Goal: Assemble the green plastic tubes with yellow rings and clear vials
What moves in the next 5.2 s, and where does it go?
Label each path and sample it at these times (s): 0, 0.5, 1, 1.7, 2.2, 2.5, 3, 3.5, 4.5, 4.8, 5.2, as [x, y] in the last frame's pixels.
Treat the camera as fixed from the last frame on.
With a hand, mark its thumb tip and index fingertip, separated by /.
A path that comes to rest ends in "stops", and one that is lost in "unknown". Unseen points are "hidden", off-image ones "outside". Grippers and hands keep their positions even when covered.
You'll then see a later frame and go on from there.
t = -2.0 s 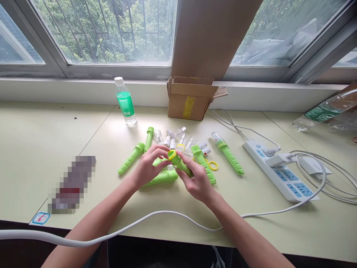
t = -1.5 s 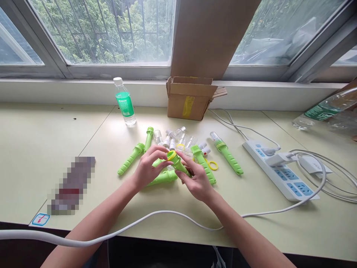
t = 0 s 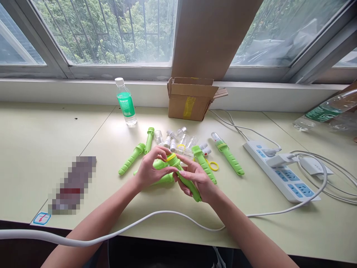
green plastic tube: [186, 179] [187, 179] [181, 168] [181, 172] [183, 176] [184, 176] [182, 175] [185, 175] [179, 169] [179, 171] [180, 172]
right hand: [180, 173]/[172, 154] [181, 172]/[172, 154] [178, 168]/[174, 155] [179, 166]/[172, 170] [180, 165]/[178, 175] [180, 166]/[176, 171] [175, 172]/[179, 168] [180, 169]/[177, 168] [179, 164]/[179, 178] [177, 166]/[174, 171] [176, 169]/[173, 168]

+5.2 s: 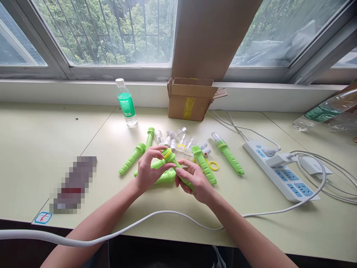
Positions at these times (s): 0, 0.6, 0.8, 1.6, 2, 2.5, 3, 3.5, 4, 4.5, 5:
right hand: [177, 169]/[173, 168] [180, 165]/[178, 173] [181, 165]/[176, 173] [183, 165]/[175, 173] [178, 169]/[176, 168] [179, 166]/[176, 172] [179, 166]/[178, 174] [179, 166]/[178, 173] [180, 165]/[179, 174] [178, 170]/[172, 164] [176, 171]/[170, 173]

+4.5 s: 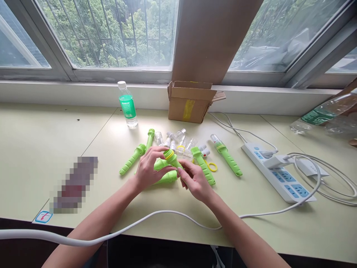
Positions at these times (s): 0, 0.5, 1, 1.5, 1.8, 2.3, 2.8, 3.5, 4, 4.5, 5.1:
green plastic tube: [179, 167] [180, 172] [182, 175] [183, 174] [179, 173] [181, 174] [182, 172] stops
left hand: [175, 169]/[166, 161] [175, 168]/[165, 161] [174, 167]/[166, 159] [173, 165]/[166, 158] [172, 164]/[165, 158] [173, 165]/[168, 159] [173, 165]/[168, 158] [175, 170]/[169, 158] [175, 170]/[169, 159] [175, 168]/[168, 159] [170, 163]/[169, 158]
right hand: [178, 170]/[172, 165] [176, 171]/[170, 174] [178, 169]/[175, 175] [180, 168]/[173, 172] [178, 166]/[174, 175] [177, 168]/[177, 176] [178, 170]/[176, 171] [180, 168]/[179, 175] [180, 167]/[177, 170] [180, 166]/[178, 174] [182, 164]/[176, 171]

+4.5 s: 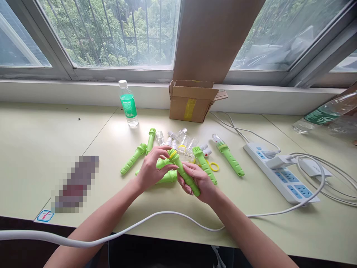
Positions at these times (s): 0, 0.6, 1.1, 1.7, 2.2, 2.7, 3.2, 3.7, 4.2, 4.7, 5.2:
left hand: [177, 168]/[169, 159] [172, 163]/[171, 158] [172, 163]/[171, 157] [173, 163]/[170, 159] [173, 163]/[171, 159] [175, 164]/[170, 160] [176, 169]/[173, 159] [176, 166]/[173, 159] [173, 164]/[171, 160] stops
right hand: [182, 166]/[180, 174] [183, 164]/[177, 170] [179, 169]/[177, 166] [181, 167]/[176, 173] [179, 170]/[174, 165] [180, 166]/[177, 173] [181, 168]/[177, 166] [181, 164]/[178, 171] [181, 166]/[178, 172] [181, 165]/[178, 169] [180, 168]/[178, 169]

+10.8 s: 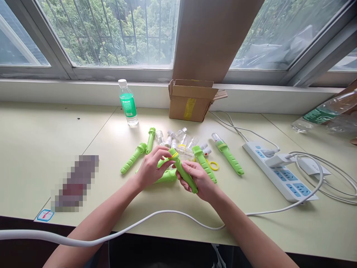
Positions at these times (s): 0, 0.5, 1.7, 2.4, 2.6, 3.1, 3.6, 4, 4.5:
right hand: [181, 163]/[179, 173] [180, 166]/[177, 166] [180, 164]/[176, 167] [177, 167]/[179, 168] [179, 165]/[177, 170] [180, 162]/[179, 173] [179, 166]/[177, 167] [179, 164]/[179, 172] [178, 165]/[181, 174]

